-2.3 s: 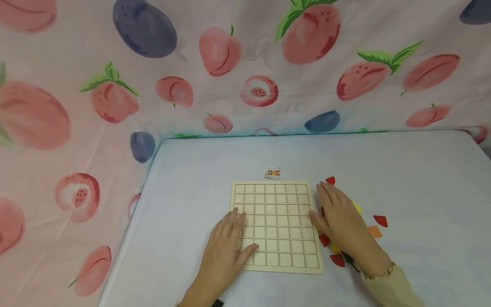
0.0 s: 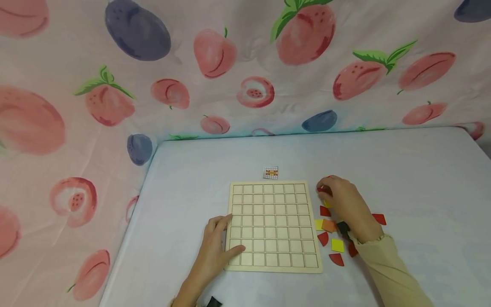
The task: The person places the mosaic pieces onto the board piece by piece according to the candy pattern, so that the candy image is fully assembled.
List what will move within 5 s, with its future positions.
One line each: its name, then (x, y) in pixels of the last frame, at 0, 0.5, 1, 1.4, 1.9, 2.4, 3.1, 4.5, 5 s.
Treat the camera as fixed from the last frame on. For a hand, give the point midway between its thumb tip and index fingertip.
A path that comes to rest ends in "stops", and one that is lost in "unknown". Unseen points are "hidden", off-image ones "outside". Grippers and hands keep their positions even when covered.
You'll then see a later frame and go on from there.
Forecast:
red quarter-circle tile: (324, 189) (309, 201) (303, 205) stops
right hand: (319, 193) (308, 206) (303, 209) (301, 211) (302, 207) (298, 212) (304, 212) (324, 214) (324, 212)

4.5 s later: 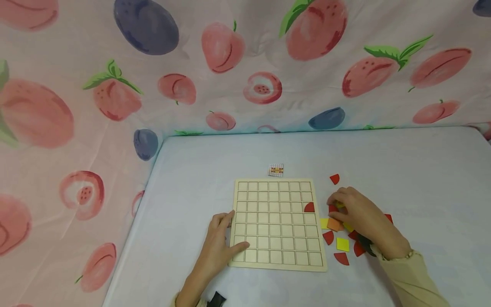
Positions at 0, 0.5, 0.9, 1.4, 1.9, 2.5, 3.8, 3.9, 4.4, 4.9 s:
yellow square tile: (340, 206) (342, 204) (343, 204) (344, 201) (346, 201) (334, 201) (311, 218) stops
right hand: (330, 212) (331, 210) (331, 210) (334, 206) (340, 205) (331, 204) (310, 217) (312, 214) (325, 206) (330, 208)

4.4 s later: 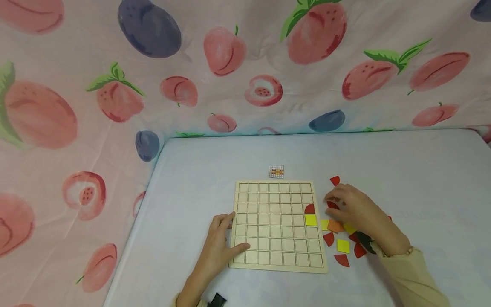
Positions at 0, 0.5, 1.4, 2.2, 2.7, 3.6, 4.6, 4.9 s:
red quarter-circle tile: (332, 205) (332, 205) (320, 217) (311, 231) stops
right hand: (325, 208) (330, 210) (320, 221) (314, 235) (313, 237) (311, 235) (322, 229) (327, 228)

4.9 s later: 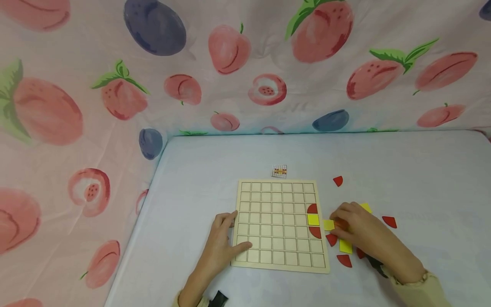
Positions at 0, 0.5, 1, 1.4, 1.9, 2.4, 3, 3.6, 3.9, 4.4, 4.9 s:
orange square tile: (340, 224) (341, 223) (339, 218) (322, 215) (304, 219) stops
right hand: (330, 228) (334, 226) (335, 220) (319, 216) (302, 219) (301, 219) (313, 221) (329, 238) (330, 243) (331, 242) (329, 237)

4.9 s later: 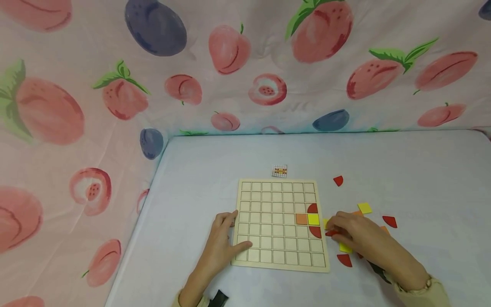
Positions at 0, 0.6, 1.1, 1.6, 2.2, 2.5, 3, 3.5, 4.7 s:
red quarter-circle tile: (331, 234) (326, 223) (311, 211) (306, 209) (301, 209) stops
right hand: (329, 236) (325, 228) (313, 215) (305, 208) (297, 207) (297, 207) (298, 208) (301, 203) (336, 186)

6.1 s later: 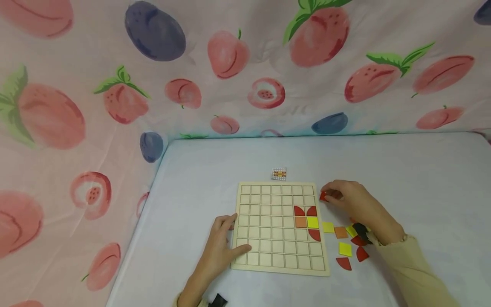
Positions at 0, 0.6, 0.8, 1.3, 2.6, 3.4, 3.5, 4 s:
red quarter-circle tile: (324, 196) (306, 217) (302, 223) (301, 230) stops
right hand: (324, 198) (309, 219) (305, 226) (302, 235) (302, 238) (304, 235) (307, 234) (325, 230)

